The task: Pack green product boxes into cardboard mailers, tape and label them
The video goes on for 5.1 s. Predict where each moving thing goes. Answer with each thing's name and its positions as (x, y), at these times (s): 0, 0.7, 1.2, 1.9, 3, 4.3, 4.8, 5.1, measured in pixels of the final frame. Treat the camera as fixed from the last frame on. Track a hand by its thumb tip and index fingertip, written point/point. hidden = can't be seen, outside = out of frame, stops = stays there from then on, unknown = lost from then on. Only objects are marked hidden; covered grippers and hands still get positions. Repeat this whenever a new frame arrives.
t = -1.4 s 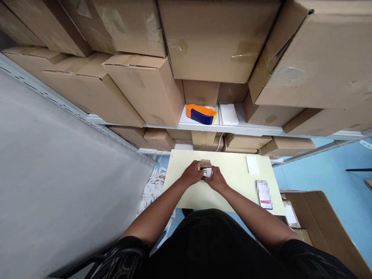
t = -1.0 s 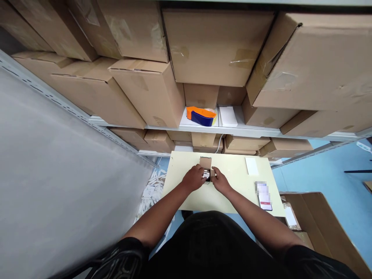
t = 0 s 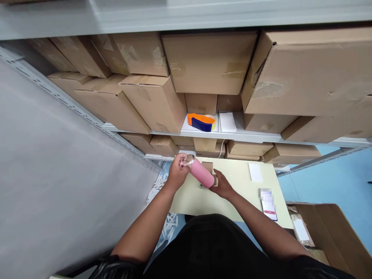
green and white product box: (209, 177) (206, 169) (206, 169) (206, 169) (206, 169) (205, 181) stops
pink bottle: (199, 171) (204, 175) (194, 184) (173, 200) (187, 199) (211, 171) (207, 178) (207, 180)
left hand: (190, 165)/(189, 158) (205, 169)/(199, 162) (195, 180)/(191, 169) (169, 199)/(173, 184) (186, 188)/(191, 189) (201, 181)/(195, 184) (199, 181)/(197, 183) (200, 181)/(199, 184)
right hand: (209, 188)/(213, 170) (215, 194)/(214, 175) (210, 194)/(202, 187) (176, 225)/(190, 205) (188, 226)/(196, 209) (216, 169)/(226, 157) (208, 182)/(210, 170) (206, 188)/(208, 176)

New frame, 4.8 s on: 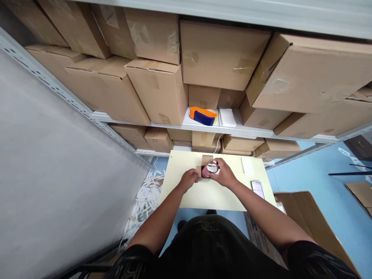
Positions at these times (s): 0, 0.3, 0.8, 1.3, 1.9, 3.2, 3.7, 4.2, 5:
green and white product box: (204, 175) (205, 174) (208, 172) (208, 173) (207, 175) (205, 176) (189, 164) (183, 158) (183, 158)
orange and blue tape dispenser: (203, 116) (203, 116) (203, 116) (203, 116) (203, 116) (203, 116) (203, 116) (203, 116) (221, 161)
left hand: (200, 173)/(198, 175) (201, 174)/(199, 176) (205, 178)/(207, 175) (205, 174)/(205, 164) (204, 179)/(206, 176) (206, 185)/(202, 173) (186, 170)/(185, 162) (173, 168)/(173, 164) (178, 182)/(180, 182)
right hand: (210, 173)/(212, 162) (207, 180)/(208, 169) (214, 182)/(213, 172) (215, 180)/(211, 174) (213, 180)/(213, 176) (215, 184)/(212, 174) (192, 173)/(191, 163) (196, 149)/(196, 146) (222, 170)/(225, 167)

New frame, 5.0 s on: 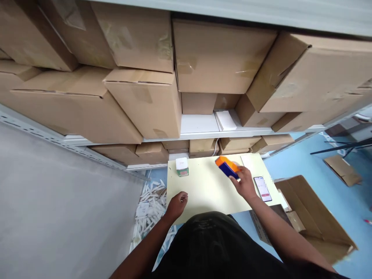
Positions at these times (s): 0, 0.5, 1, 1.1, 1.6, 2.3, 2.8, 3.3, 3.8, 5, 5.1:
orange and blue tape dispenser: (228, 167) (232, 178) (236, 178) (234, 177) (238, 178) stops
left hand: (186, 198)/(188, 197) (212, 208)/(213, 206) (221, 228)/(221, 225) (218, 238)/(217, 232) outside outside unknown
right hand: (231, 177)/(233, 173) (240, 186)/(239, 182) (246, 183)/(244, 180) (241, 185)/(239, 182) (201, 262)/(199, 249) outside outside unknown

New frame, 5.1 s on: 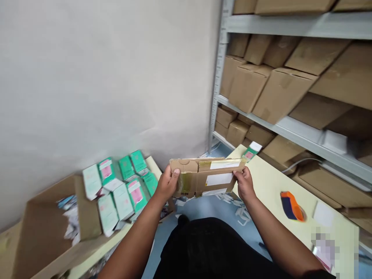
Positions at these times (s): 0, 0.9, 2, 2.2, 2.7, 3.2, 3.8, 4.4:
orange and blue tape dispenser: (292, 206) (292, 206) (292, 206) (292, 206) (292, 206) (287, 200) (305, 201) (273, 181)
brown cardboard mailer: (206, 177) (262, 172) (274, 177) (273, 178) (274, 179) (276, 180) (272, 180) hidden
right hand: (235, 170)/(237, 168) (286, 187)/(283, 187) (292, 192)/(289, 195) (301, 198)/(288, 195) (288, 193)/(286, 194) (285, 205)/(287, 204) (309, 201)/(304, 204) (284, 175)/(287, 188)

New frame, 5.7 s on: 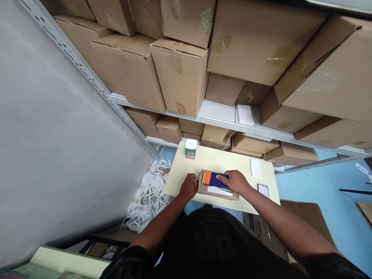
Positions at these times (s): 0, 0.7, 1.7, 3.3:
orange and blue tape dispenser: (215, 180) (216, 178) (260, 193) (249, 189)
left hand: (196, 178)/(197, 179) (210, 198)/(212, 172) (208, 197)/(209, 172) (208, 198)/(208, 173)
right hand: (216, 175)/(225, 183) (217, 174)/(225, 182) (263, 189)/(270, 199) (258, 187)/(252, 193)

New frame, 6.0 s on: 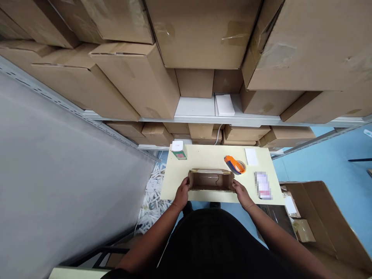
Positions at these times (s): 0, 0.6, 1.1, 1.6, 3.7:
brown cardboard mailer: (211, 181) (210, 179) (204, 190) outside outside
left hand: (189, 184)/(191, 177) (194, 178)/(193, 180) (193, 210)/(187, 200) outside outside
right hand: (232, 182)/(229, 179) (228, 177)/(226, 180) (224, 182)/(220, 179) outside/(168, 257) outside

